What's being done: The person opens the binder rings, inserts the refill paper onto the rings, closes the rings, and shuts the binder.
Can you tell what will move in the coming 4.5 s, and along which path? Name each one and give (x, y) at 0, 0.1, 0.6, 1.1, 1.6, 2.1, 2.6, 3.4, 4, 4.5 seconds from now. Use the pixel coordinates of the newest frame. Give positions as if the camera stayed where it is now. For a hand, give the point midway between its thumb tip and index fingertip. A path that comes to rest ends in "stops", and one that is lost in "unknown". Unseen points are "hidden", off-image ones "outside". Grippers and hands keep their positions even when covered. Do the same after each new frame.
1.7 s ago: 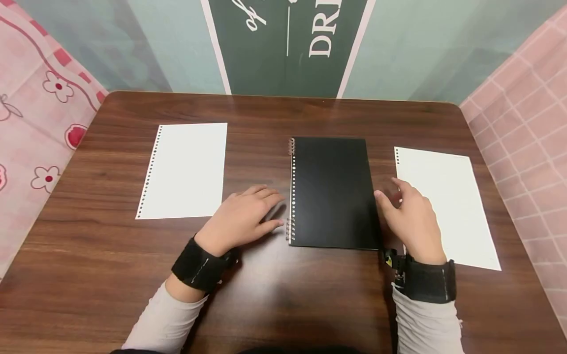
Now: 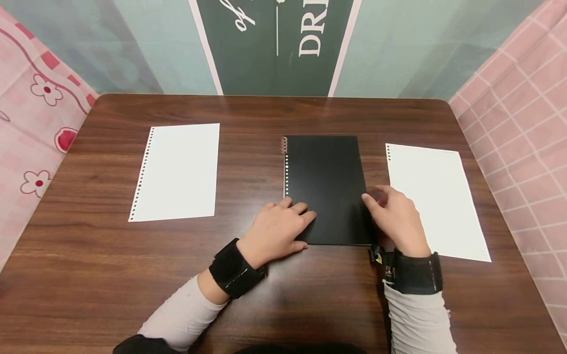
left hand: (316, 234) (315, 234) (317, 234) (315, 234) (316, 236) (322, 237) (323, 232) (325, 226) (321, 227) (316, 227)
right hand: (378, 194) (377, 194) (377, 196) (382, 195) (383, 196) (379, 196) (376, 193) (378, 179) (366, 173) (357, 167)

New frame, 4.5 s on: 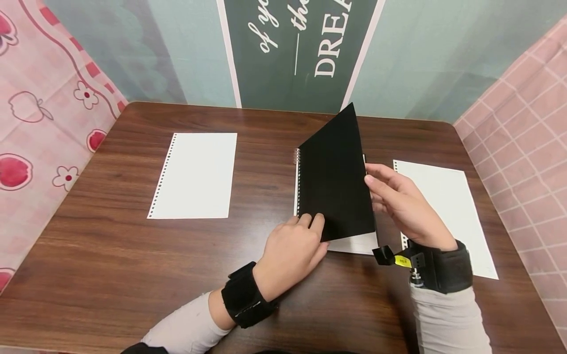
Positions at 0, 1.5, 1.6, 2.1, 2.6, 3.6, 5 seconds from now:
black ring binder notebook: (335, 190) (324, 196) (324, 196) (325, 196) (323, 198) (313, 195) (300, 195)
left hand: (328, 230) (314, 234) (313, 232) (305, 231) (292, 232) (275, 235) (234, 217)
right hand: (368, 174) (326, 179) (325, 181) (340, 169) (349, 171) (345, 191) (347, 197)

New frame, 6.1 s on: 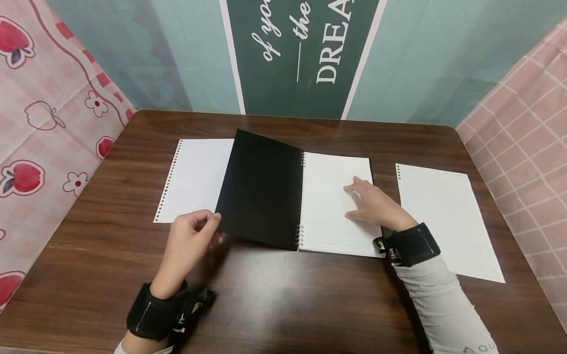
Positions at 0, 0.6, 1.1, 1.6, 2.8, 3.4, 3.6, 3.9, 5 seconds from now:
black ring binder notebook: (302, 200) (306, 202) (307, 202) (313, 205) stops
left hand: (223, 225) (224, 229) (224, 233) (229, 246) (230, 233) (280, 184) (292, 182) (298, 180) (314, 160)

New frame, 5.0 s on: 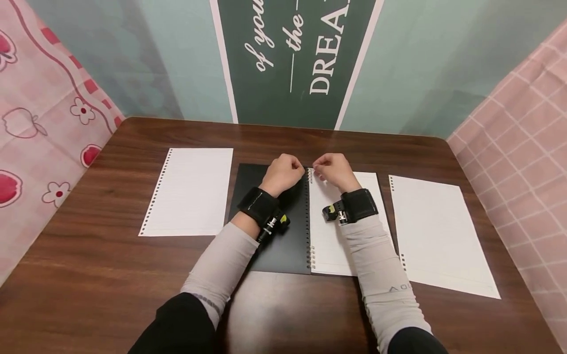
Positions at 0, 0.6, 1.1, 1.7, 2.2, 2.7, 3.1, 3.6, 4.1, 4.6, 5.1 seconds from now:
right hand: (320, 166) (319, 168) (319, 170) (319, 170) (320, 171) (323, 180) (321, 183) (321, 179) stops

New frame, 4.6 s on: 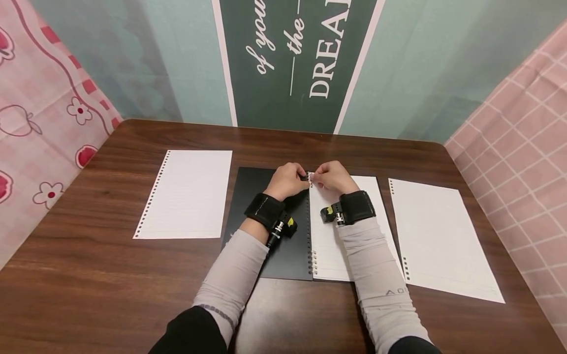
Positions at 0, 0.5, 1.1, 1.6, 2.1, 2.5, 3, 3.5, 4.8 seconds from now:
left hand: (313, 180) (311, 180) (310, 180) (309, 179) (306, 180) (300, 179) (295, 188) (284, 200) (310, 247)
right hand: (321, 179) (321, 179) (323, 179) (323, 179) (328, 180) (335, 180) (343, 200) (351, 220) (334, 252)

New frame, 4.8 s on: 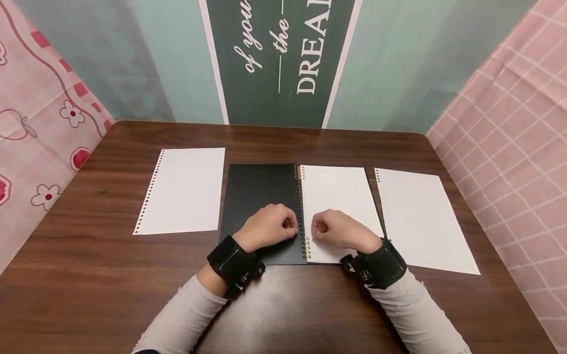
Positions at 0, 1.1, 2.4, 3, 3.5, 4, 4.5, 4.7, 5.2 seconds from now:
left hand: (301, 234) (304, 240) (305, 239) (303, 255) stops
right hand: (324, 238) (320, 240) (323, 239) (327, 255) (323, 259) (323, 260) (321, 243) stops

